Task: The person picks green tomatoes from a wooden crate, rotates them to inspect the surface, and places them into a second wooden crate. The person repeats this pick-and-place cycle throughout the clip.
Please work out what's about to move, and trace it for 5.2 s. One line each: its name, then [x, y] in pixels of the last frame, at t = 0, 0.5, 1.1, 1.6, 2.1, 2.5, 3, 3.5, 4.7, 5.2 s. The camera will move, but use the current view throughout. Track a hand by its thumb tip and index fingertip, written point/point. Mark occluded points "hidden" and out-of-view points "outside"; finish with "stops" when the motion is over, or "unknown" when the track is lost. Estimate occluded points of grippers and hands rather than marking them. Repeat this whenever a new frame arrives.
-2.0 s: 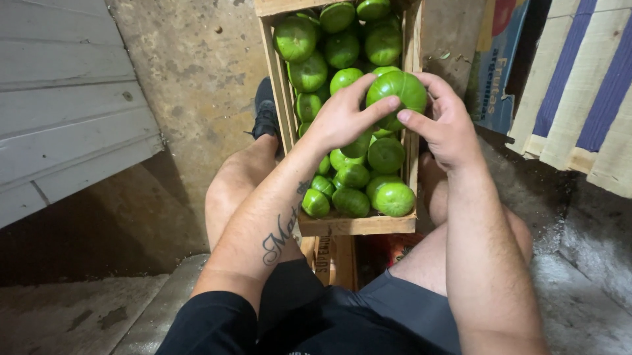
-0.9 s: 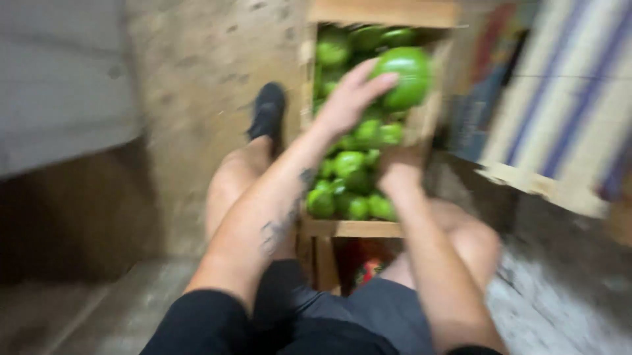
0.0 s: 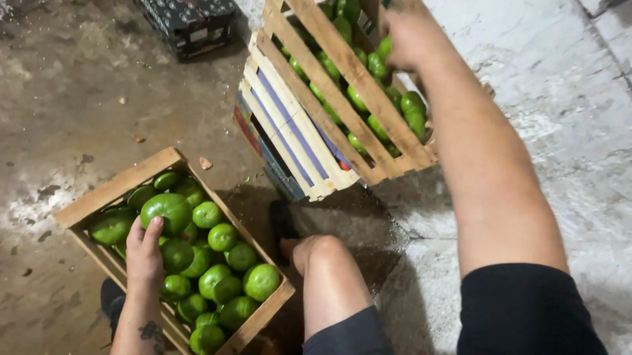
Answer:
large ribbed green tomato: [166, 212] [181, 208] [177, 189] [147, 269] [170, 273] [170, 273] [170, 273] [170, 273] [178, 244] [182, 248]
small green tomato: [386, 47] [411, 95] hidden hidden hidden hidden hidden hidden hidden hidden
large round green tomato: hidden hidden hidden [227, 272] [200, 218] [206, 221] [223, 229] [229, 235] [182, 200] [184, 200]
left hand: [157, 221]/[162, 212] [174, 214]/[178, 205] [161, 201]/[154, 194] [128, 232]/[149, 240] [201, 240]/[186, 207] [207, 244]/[192, 207] [179, 229]/[194, 230] [216, 244]/[206, 238] [173, 206]/[181, 202] [172, 207]/[184, 203]
right hand: [398, 65]/[389, 39] [430, 69]/[414, 49] [199, 233]/[203, 212] [226, 233]/[216, 244] [215, 221]/[207, 200] [218, 233]/[209, 203] [228, 221]/[223, 209] [253, 210]/[220, 220] [195, 252]/[201, 230] [205, 248]/[197, 234]

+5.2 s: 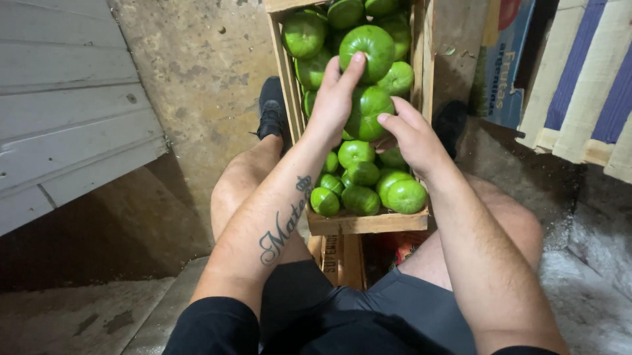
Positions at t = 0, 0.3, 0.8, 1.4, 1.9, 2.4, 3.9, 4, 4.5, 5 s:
large ribbed green tomato: [369, 112] [374, 119] [389, 94] hidden hidden hidden hidden hidden hidden hidden
large round green tomato: [366, 53] [367, 57] [345, 79] [363, 67] hidden outside hidden hidden hidden hidden
light green tomato: hidden hidden hidden hidden hidden hidden [369, 88] [369, 88] [383, 107] [419, 82]
left hand: [355, 60]/[363, 59] [355, 66]/[363, 56] [351, 85]/[347, 62] [356, 73]/[361, 51] unknown
right hand: [383, 119]/[373, 102] [378, 124]/[374, 104] [380, 94]/[376, 83] [441, 53]/[398, 42] [476, 32]/[419, 45] [478, 30]/[434, 34] [480, 37]/[448, 44] [472, 40]/[446, 46] [434, 74]/[428, 64] [430, 93]/[434, 57]

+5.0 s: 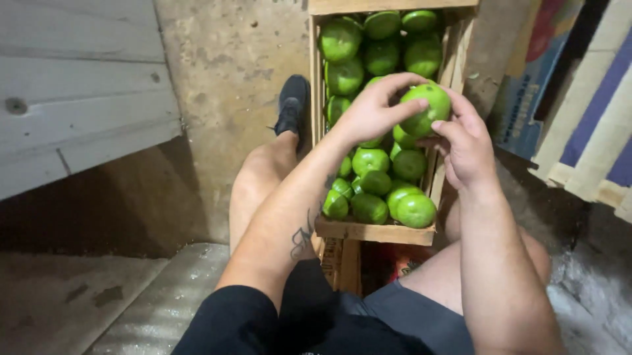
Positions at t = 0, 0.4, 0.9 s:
left hand: [427, 106]/[427, 86] [419, 107]/[427, 94] [410, 109]/[418, 101]
right hand: [435, 120]/[440, 87] [422, 129]/[434, 92] [430, 125]/[436, 91]

